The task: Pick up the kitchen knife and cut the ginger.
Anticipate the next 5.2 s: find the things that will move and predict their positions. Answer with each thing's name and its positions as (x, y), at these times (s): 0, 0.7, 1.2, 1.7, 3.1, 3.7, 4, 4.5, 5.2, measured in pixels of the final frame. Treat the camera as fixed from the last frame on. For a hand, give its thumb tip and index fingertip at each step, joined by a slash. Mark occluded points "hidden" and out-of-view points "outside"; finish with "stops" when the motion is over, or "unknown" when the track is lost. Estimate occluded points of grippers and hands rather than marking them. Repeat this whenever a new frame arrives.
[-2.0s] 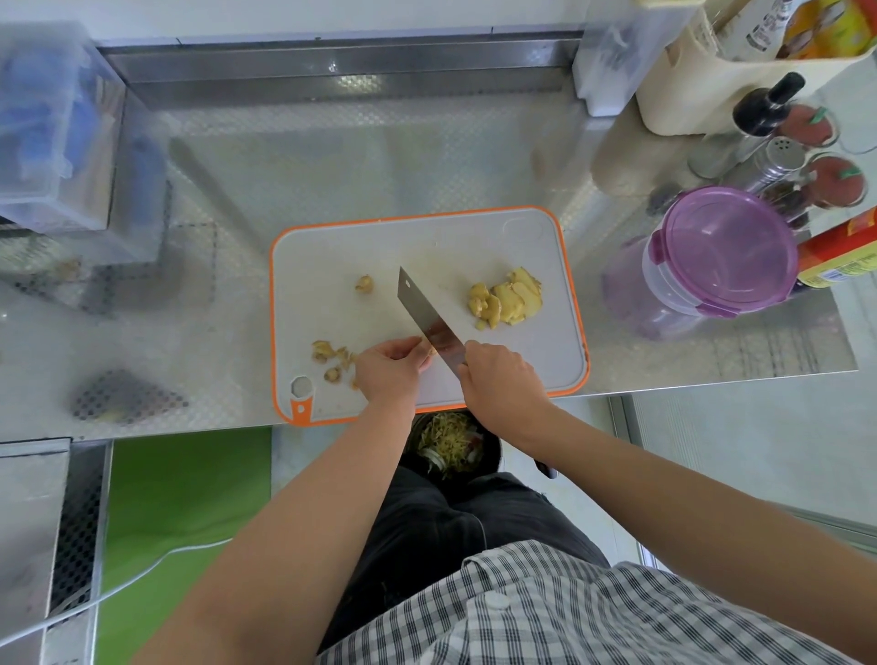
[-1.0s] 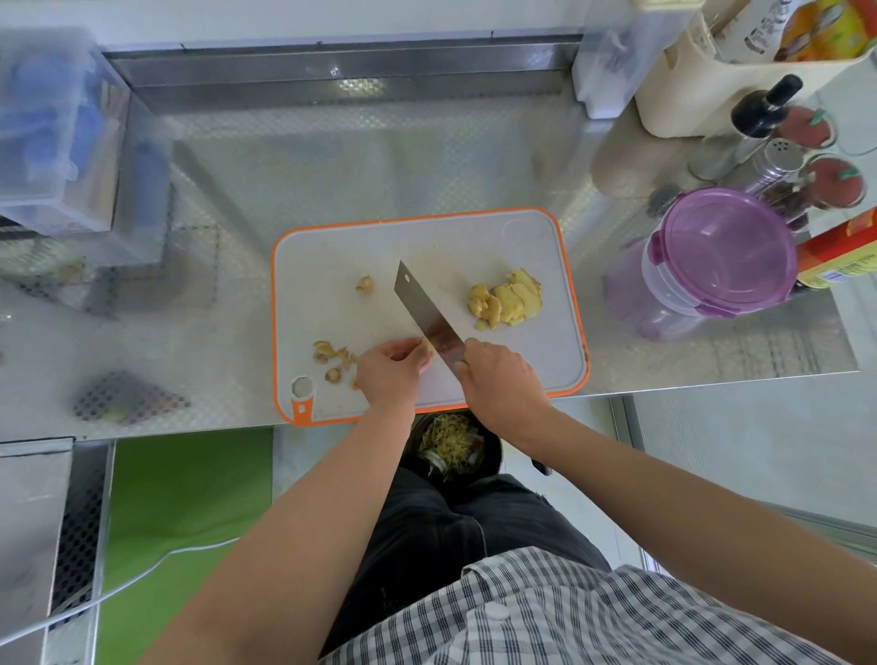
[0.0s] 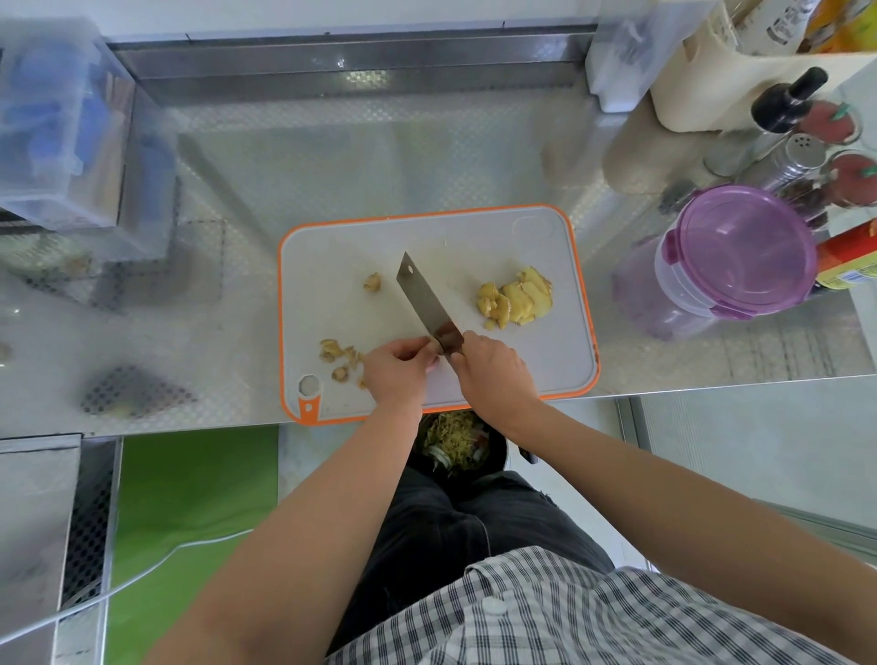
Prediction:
kitchen cleaver with black handle: (440, 321) (441, 327) (433, 320) (448, 330) (432, 344) (436, 344) (427, 338) (442, 320) (473, 318)
left hand: (436, 346)/(433, 340) (434, 348)/(430, 345) (434, 348)/(432, 341) (437, 345)/(435, 337) (416, 344)/(415, 349) (417, 350)/(415, 352) (419, 347)/(418, 350) (422, 339)/(423, 350) (388, 324)/(388, 323)
right hand: (458, 349)/(469, 359) (469, 356)/(474, 366) (456, 349)/(462, 355) (471, 359)/(480, 369) (457, 368)/(463, 377) (462, 369)/(470, 381) (459, 367)/(458, 370) (460, 348)/(476, 363) (488, 345)/(502, 363)

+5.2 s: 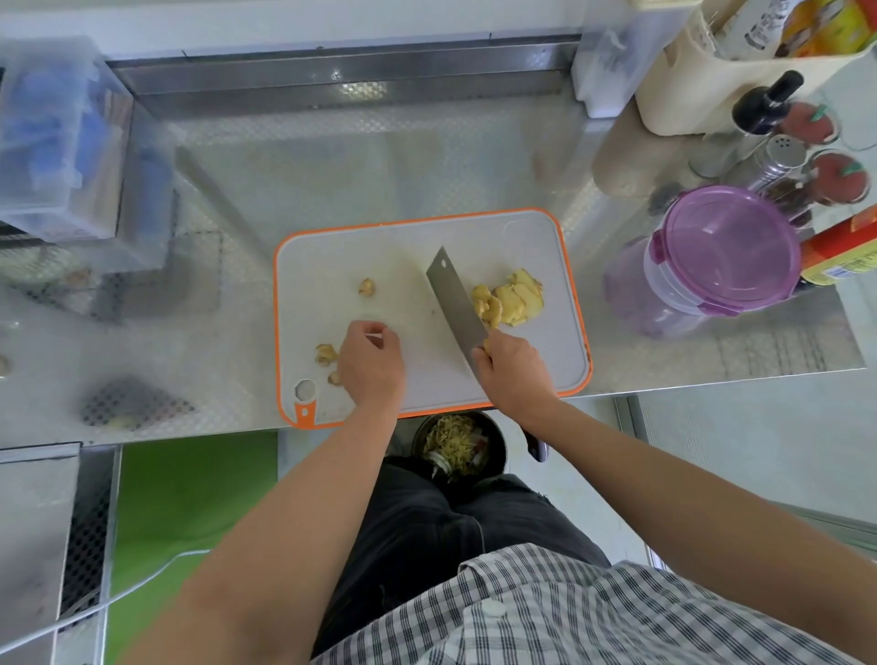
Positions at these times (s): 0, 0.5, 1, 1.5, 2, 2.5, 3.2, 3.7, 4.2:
kitchen cleaver with black handle: (465, 319) (449, 311) (445, 328) (445, 342) (445, 336) (443, 338) (440, 334) stops
small ginger knob: (367, 288) (369, 286) (418, 342) (423, 350) stops
left hand: (382, 328)/(382, 327) (375, 299)/(366, 278) (419, 350)/(413, 322) (429, 343)/(422, 335) (429, 341)/(426, 345) (426, 342)/(424, 344) stops
right hand: (480, 346)/(494, 364) (474, 338)/(488, 351) (470, 356)/(485, 365) (465, 372)/(473, 379) (474, 364)/(483, 376) (475, 367)/(479, 374) (468, 359)/(478, 366) (456, 360)/(466, 367) (467, 356)/(478, 365)

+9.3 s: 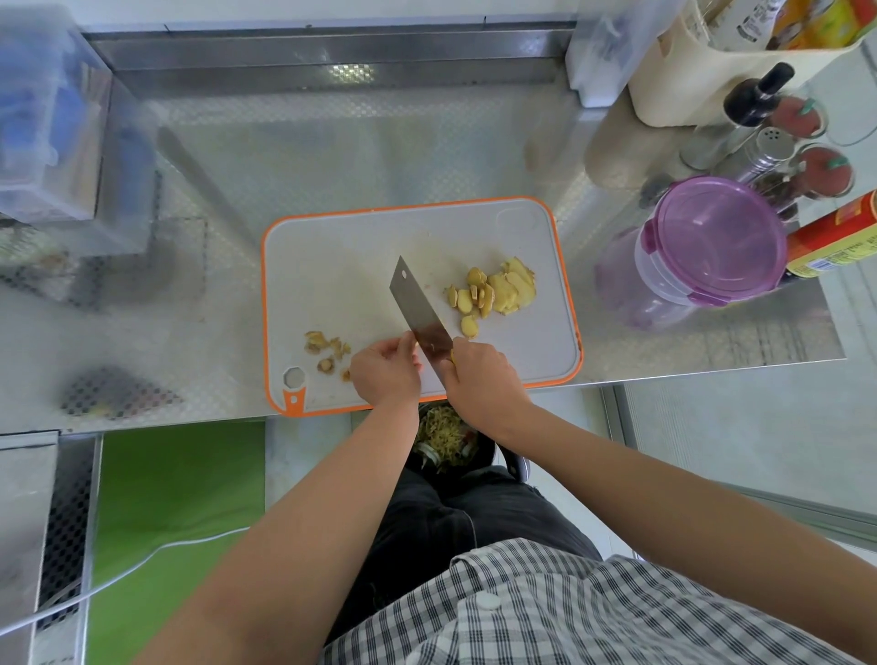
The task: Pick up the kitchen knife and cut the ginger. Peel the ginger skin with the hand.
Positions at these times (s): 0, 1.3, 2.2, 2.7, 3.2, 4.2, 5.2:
kitchen cleaver with black handle: (429, 325) (439, 300) (428, 306) (358, 253) (347, 250) stops
large oval ginger slice: hidden hidden hidden hidden hidden (485, 283) (470, 225)
left hand: (406, 335)/(413, 345) (416, 319)/(413, 335) (406, 290)/(421, 318) (324, 257)/(343, 274) (373, 274)/(367, 293) (481, 301)/(478, 274) (461, 238)/(458, 222)
right hand: (446, 356)/(460, 366) (452, 326)/(461, 344) (446, 308)/(432, 280) (405, 271)/(396, 250) (426, 248)/(412, 236) (518, 291)/(523, 280) (517, 294)/(529, 269)

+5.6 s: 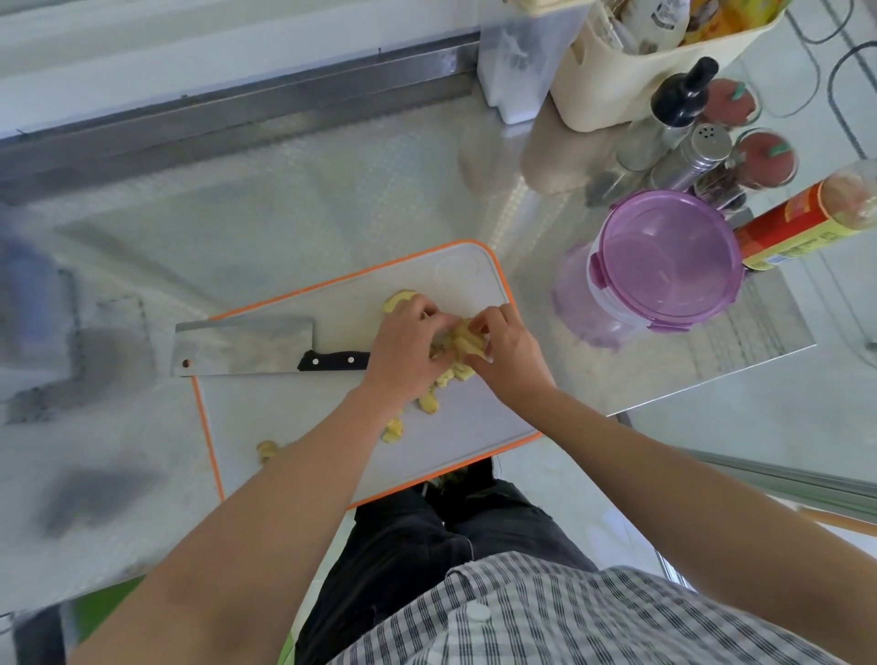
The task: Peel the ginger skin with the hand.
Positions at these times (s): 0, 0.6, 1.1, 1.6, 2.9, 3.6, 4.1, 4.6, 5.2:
stack of ginger slices: (466, 340) (464, 342) (476, 329) (475, 327) (452, 298) (446, 291) stops
left hand: (453, 348)/(454, 318) (456, 356)/(449, 331) (452, 339)/(452, 331) (456, 321)/(460, 324) (435, 314)/(425, 285) (417, 311)/(407, 284) (420, 307)/(418, 296) (451, 374)/(439, 349) (436, 376)/(432, 362)
right hand: (468, 357)/(476, 334) (463, 343)/(472, 341) (479, 335)/(485, 332) (476, 334)/(481, 331) (451, 318)/(449, 287) (470, 307)/(456, 263) (462, 302)/(451, 276) (458, 363)/(466, 343) (474, 366)/(481, 358)

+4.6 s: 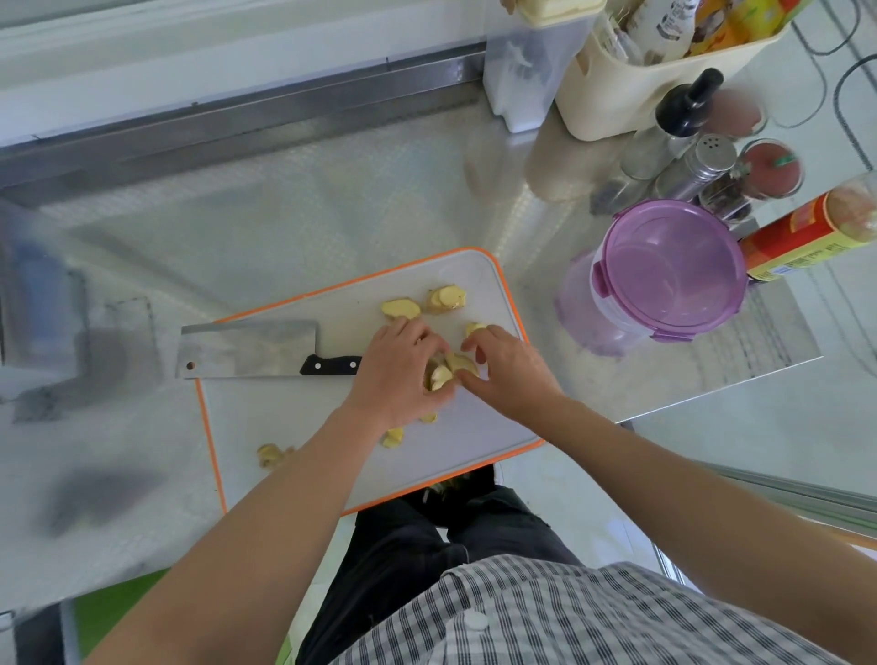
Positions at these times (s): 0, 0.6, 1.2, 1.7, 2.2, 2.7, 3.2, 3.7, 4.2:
small stack of ginger slices: (462, 365) (466, 361) (453, 354) (453, 350) (468, 354) (494, 345) (461, 353) (489, 290) (477, 298)
left hand: (452, 380)/(441, 355) (437, 382)/(433, 368) (441, 355)/(445, 345) (448, 355)/(453, 344) (446, 361)/(451, 327) (447, 358)/(443, 337) (450, 361)/(446, 344) (443, 327)/(453, 302) (412, 347)/(420, 339)
right hand: (459, 369)/(468, 350) (475, 373)/(482, 365) (456, 362)/(456, 357) (459, 362)/(470, 356) (459, 374)/(466, 346) (480, 363)/(490, 341) (462, 364)/(455, 346) (494, 294)/(494, 286) (482, 319)/(480, 310)

